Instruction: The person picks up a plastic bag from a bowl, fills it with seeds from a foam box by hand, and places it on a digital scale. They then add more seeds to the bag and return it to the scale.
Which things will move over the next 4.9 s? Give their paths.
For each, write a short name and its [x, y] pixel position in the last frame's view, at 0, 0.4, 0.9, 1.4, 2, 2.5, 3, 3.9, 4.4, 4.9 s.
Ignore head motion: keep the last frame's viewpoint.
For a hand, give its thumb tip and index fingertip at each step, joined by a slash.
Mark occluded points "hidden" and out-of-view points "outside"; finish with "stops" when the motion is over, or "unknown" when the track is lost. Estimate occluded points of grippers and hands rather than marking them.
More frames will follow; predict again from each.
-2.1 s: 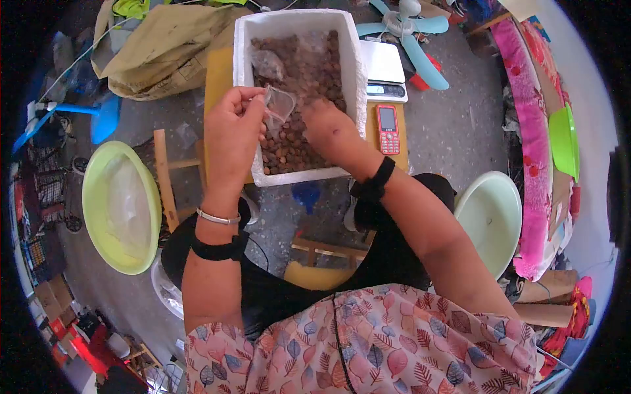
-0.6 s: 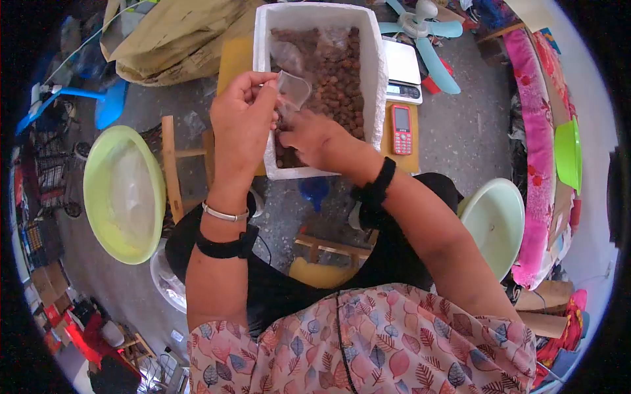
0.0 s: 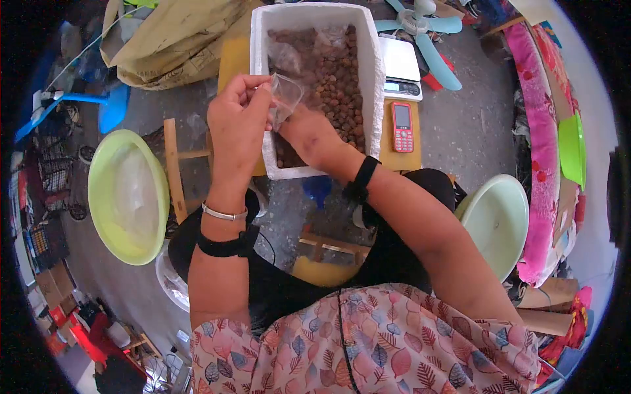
small clear plastic bag: [284, 99] [290, 94] [295, 100] [297, 103] [295, 100] [296, 104] [294, 100] [297, 102] [301, 103] [286, 97]
left hand: [267, 83]/[271, 81] [272, 84]/[275, 80] [276, 86]/[279, 84] [279, 90]/[282, 86] [277, 86]/[280, 83] [279, 91]/[282, 88] [276, 87]/[280, 86] [282, 88]/[284, 87] [286, 91]/[286, 90] [267, 85]/[272, 81]
right hand: [286, 133]/[278, 124] [325, 100]/[325, 89] [325, 115]/[327, 103] [332, 92]/[331, 80] [307, 137]/[301, 131] [323, 89]/[325, 74] [314, 140]/[310, 132] [317, 147]/[314, 144] [314, 96]/[321, 81] [296, 157]/[289, 149]

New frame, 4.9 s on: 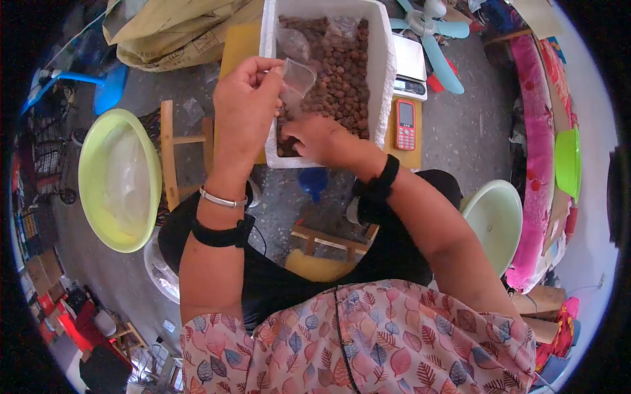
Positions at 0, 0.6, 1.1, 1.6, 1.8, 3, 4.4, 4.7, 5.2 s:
small clear plastic bag: [297, 83] [296, 81] [305, 89] [298, 83] [299, 82] [308, 86] [334, 75] [346, 68] [327, 78]
left hand: [278, 69]/[283, 65] [278, 68]/[281, 65] [289, 71]/[292, 70] [282, 69]/[284, 70] [282, 69]/[285, 70] [292, 71]/[294, 69] [313, 64]/[314, 65] [306, 49]/[303, 40] [318, 68]/[308, 73]
right hand: [297, 147]/[291, 138] [330, 119]/[329, 110] [336, 90]/[339, 78] [309, 152]/[304, 144] [315, 149]/[307, 143] [344, 106]/[344, 97] [337, 82]/[342, 73] [368, 56]/[364, 58] [340, 81]/[339, 78]

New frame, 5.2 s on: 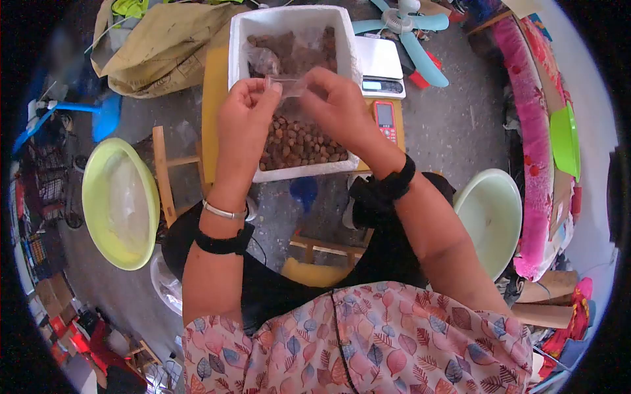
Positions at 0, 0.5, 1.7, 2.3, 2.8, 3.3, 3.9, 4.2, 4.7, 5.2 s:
small clear plastic bag: [288, 93] [282, 107] [267, 101] [266, 101] [266, 103] [266, 103] [267, 103] [272, 105] [272, 106] [277, 110]
left hand: [276, 85]/[271, 91] [276, 92]/[271, 85] [247, 89]/[249, 95] [246, 88]/[248, 93] [247, 89]/[249, 95] [247, 90]/[248, 95] [248, 92]/[251, 96] [254, 92]/[256, 97] [255, 96]/[257, 100] [261, 98]/[263, 101]
right hand: [301, 94]/[301, 90] [288, 100]/[287, 95] [302, 99]/[299, 94] [303, 104]/[298, 98] [291, 112]/[288, 100] [292, 109]/[287, 102] [290, 80]/[295, 70] [302, 71]/[305, 57] [314, 99]/[310, 94] [311, 97]/[308, 91]

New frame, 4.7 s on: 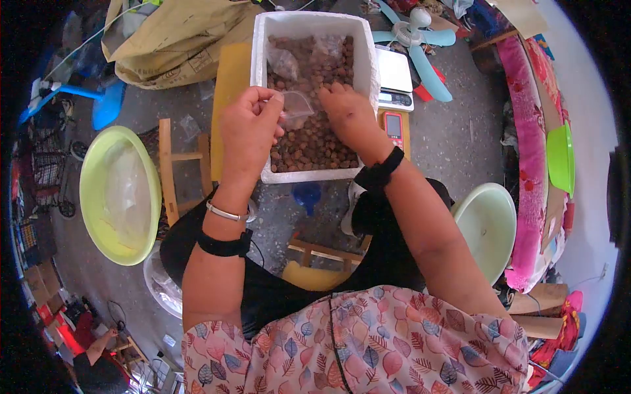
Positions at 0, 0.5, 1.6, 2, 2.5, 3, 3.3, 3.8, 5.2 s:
small clear plastic bag: [296, 108] [300, 113] [332, 81] [413, 58] [392, 72] [390, 72] [390, 72] [388, 72] [304, 103]
left hand: [280, 96]/[280, 100] [286, 99]/[285, 102] [264, 77]/[274, 78] [283, 75]/[290, 78] [290, 78]/[298, 81] [292, 78]/[297, 79] [292, 78]/[296, 80] [292, 79]/[297, 81] [303, 102]/[301, 110]
right hand: [331, 106]/[328, 100] [328, 103]/[326, 97] [352, 67]/[347, 74] [431, 50]/[425, 51] [418, 63]/[410, 70] [415, 69]/[411, 79] [413, 70]/[410, 79] [407, 71]/[407, 77] [305, 113]/[315, 105]

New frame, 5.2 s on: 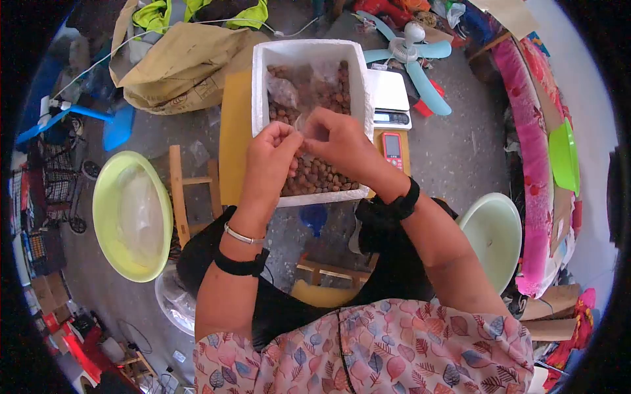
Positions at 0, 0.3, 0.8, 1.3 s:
small clear plastic bag: [302, 133] [299, 142] [304, 163] [301, 163]
left hand: [300, 132]/[299, 139] [290, 136]/[292, 141] [293, 160]/[292, 169] [290, 159]/[289, 164]
right hand: [303, 142]/[312, 134] [310, 139]/[310, 141] [338, 98]/[340, 93] [309, 118]/[307, 114]

